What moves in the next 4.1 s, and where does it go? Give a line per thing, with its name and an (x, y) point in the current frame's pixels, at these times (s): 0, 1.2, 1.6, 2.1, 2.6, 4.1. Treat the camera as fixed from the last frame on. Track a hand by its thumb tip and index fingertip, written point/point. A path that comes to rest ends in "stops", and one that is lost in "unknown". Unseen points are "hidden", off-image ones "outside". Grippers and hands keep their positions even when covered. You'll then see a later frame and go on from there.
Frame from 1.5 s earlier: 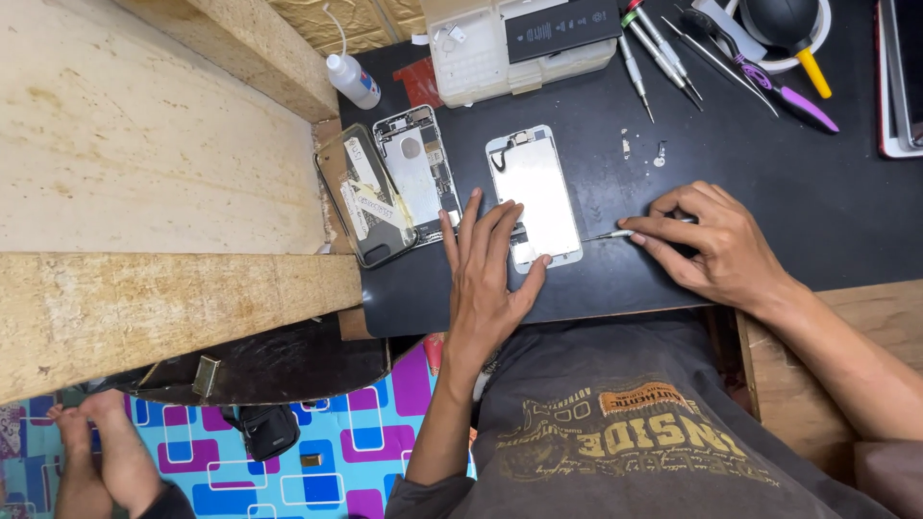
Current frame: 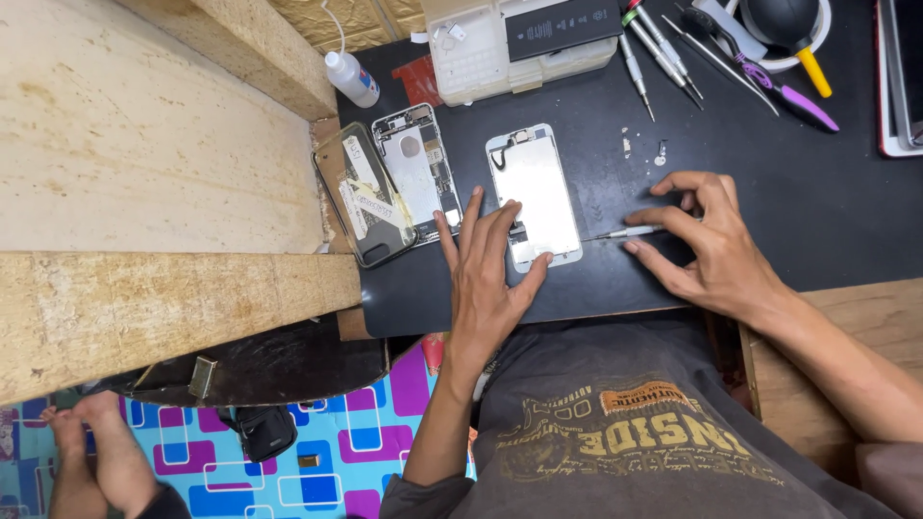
silver precision screwdriver: (633, 231) (635, 228) (636, 187) (657, 194) (649, 209) (622, 206)
right hand: (629, 247)/(631, 219) (637, 237)/(636, 221) (670, 196)/(618, 176) (653, 214)/(609, 174) (659, 221)/(640, 193) (631, 215)/(621, 196)

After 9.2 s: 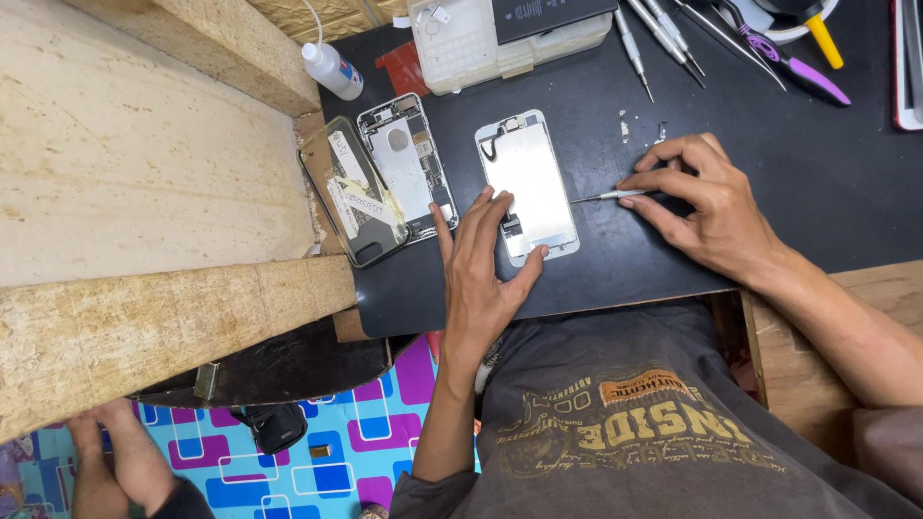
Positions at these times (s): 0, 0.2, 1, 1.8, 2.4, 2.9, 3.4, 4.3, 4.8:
silver precision screwdriver: (622, 193) (622, 193) (622, 193) (622, 192) (638, 180) (650, 169) (656, 179) (619, 158) (617, 156)
right hand: (623, 203)/(620, 184) (623, 202)/(619, 183) (623, 201)/(620, 184) (625, 198)/(623, 182) (636, 190)/(644, 172) (681, 173)/(634, 158) (655, 192)/(609, 156) (624, 163)/(613, 149) (618, 155)/(612, 148)

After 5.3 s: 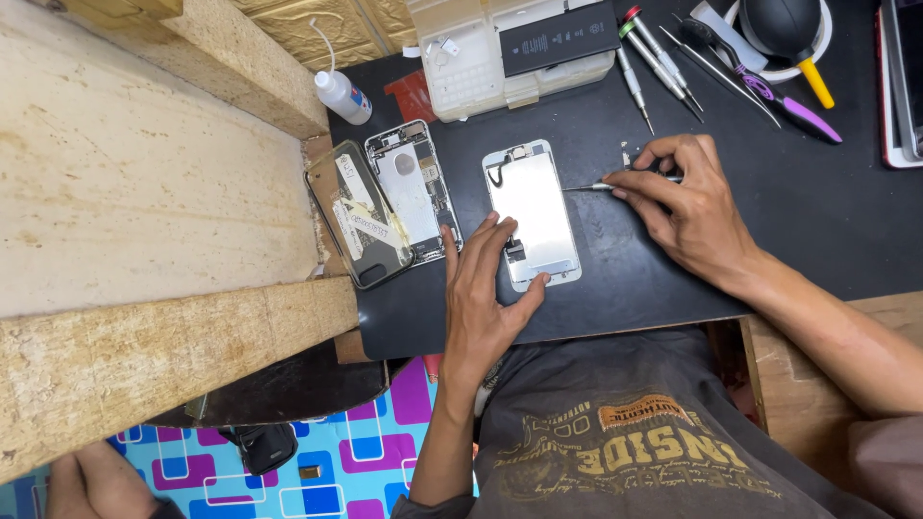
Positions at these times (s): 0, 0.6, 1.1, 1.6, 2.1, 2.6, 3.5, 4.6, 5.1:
silver precision screwdriver: (614, 185) (616, 186) (614, 181) (616, 179) (614, 181) (613, 180) (657, 161) (626, 220) (606, 247)
left hand: (546, 278)/(514, 226) (546, 278)/(514, 226) (545, 278)/(515, 224) (547, 280)/(516, 226) (547, 279)/(515, 225) (548, 276)/(518, 224) (546, 275)/(523, 215) (529, 279)/(509, 235) (527, 277)/(508, 236)
right hand: (618, 184)/(612, 177) (618, 185)/(610, 179) (617, 179)/(613, 172) (612, 183)/(612, 167) (612, 182)/(611, 171) (614, 179)/(613, 170) (670, 160)/(665, 150) (627, 233)/(625, 216) (610, 258)/(604, 244)

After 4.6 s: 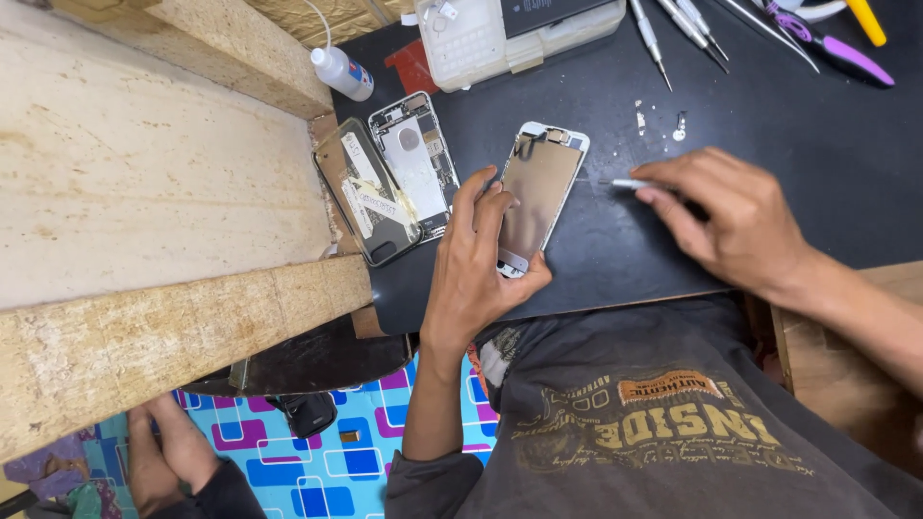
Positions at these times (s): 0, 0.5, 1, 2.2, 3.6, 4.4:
silver precision screwdriver: (640, 185) (617, 215) (618, 214) (625, 214) (654, 203) (673, 156)
right hand: (641, 198)/(639, 180) (621, 226)/(615, 211) (620, 227)/(613, 207) (606, 222)/(607, 199) (639, 210)/(628, 195) (674, 181)/(633, 141)

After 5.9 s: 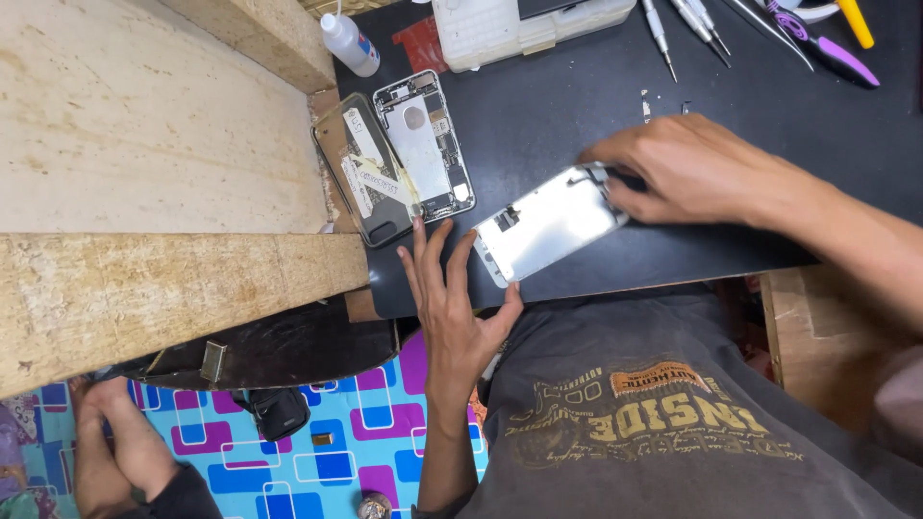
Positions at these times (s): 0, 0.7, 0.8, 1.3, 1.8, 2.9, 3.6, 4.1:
silver precision screwdriver: (625, 174) (620, 261) (616, 238) (643, 179) (629, 183) (624, 182) (622, 176) (627, 175)
left hand: (508, 279)/(475, 234) (491, 190)/(478, 155) (493, 199)/(486, 170) (549, 228)/(516, 191) (544, 224)/(559, 180) stops
right hand: (608, 185)/(578, 161) (597, 291)/(588, 255) (620, 252)/(586, 211) (644, 187)/(643, 177) (632, 192)/(628, 173) (628, 191)/(624, 172) (622, 184)/(627, 170) (629, 183)/(629, 167)

